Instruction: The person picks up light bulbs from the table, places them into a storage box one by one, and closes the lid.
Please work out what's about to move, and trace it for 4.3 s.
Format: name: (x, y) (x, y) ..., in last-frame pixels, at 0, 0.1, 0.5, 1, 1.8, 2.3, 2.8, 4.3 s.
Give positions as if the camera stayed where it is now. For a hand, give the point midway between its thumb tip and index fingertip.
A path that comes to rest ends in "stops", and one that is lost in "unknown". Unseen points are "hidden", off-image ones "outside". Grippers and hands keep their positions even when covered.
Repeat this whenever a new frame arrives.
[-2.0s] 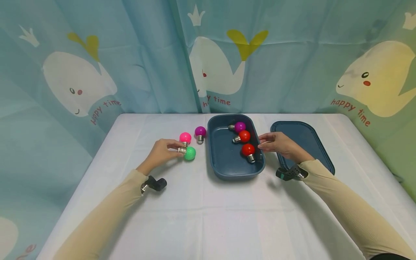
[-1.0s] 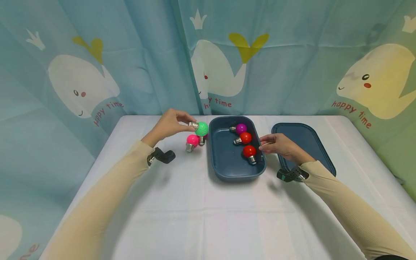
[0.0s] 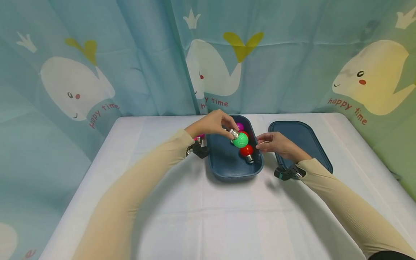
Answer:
green light bulb: (239, 139) (241, 142) (245, 153) (242, 163) (244, 166) stops
left hand: (236, 135) (238, 138) (242, 148) (241, 157) (240, 161) (239, 164) (238, 160) (196, 116)

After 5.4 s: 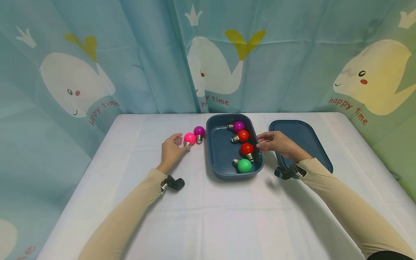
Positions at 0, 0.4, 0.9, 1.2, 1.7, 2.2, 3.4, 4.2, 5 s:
pink light bulb: (189, 139) (189, 139) (186, 139) (185, 140) (183, 138) (185, 129) (226, 129) (233, 141) (233, 148)
left hand: (186, 141) (186, 141) (182, 142) (181, 143) (177, 138) (178, 129) (221, 125) (230, 137) (231, 144)

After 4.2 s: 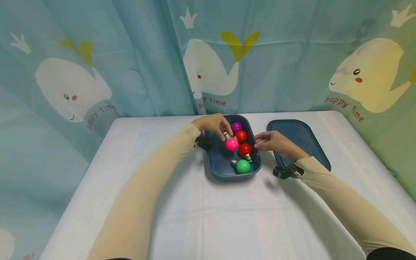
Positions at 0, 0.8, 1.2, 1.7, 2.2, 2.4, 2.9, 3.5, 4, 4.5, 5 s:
pink light bulb: (231, 142) (231, 149) stops
left hand: (228, 138) (229, 144) (228, 145) (227, 147) (228, 145) (227, 142) (220, 126) (198, 119) (193, 122) (197, 129) (199, 133)

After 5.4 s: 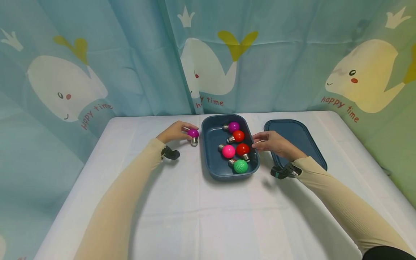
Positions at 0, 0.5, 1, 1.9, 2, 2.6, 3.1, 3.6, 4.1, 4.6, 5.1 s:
purple light bulb: (193, 136) (193, 135) (192, 134) (191, 114) (192, 114) (202, 114) (212, 118) (218, 125) (221, 131) (222, 135) (222, 135)
left hand: (195, 134) (192, 134) (191, 132) (191, 113) (192, 112) (203, 111) (212, 116) (218, 124) (222, 130) (222, 134) (223, 135)

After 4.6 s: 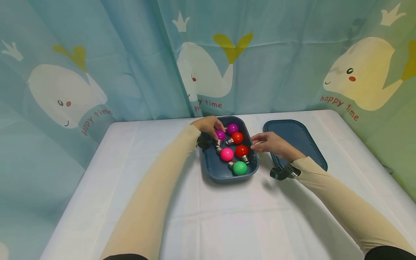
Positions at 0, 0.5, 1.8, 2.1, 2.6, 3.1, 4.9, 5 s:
purple light bulb: (220, 137) (220, 137) (210, 138) stops
left hand: (221, 136) (221, 136) (242, 119) (253, 121) (268, 127) (272, 133) stops
right hand: (251, 144) (251, 145) (270, 130) (284, 128) (302, 131) (314, 133) (322, 141) (320, 139)

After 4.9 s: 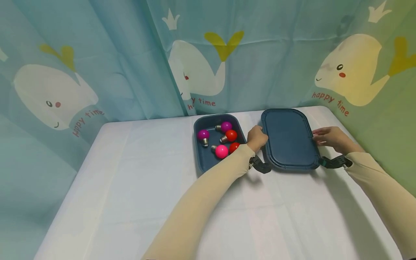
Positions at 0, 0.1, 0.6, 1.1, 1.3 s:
blue storage box lid: (290, 139) (292, 137) (294, 125) (278, 111) (273, 104)
left hand: (263, 132) (264, 131) (265, 116) (249, 103) (241, 96)
right hand: (314, 137) (312, 136) (315, 125) (305, 106) (301, 102)

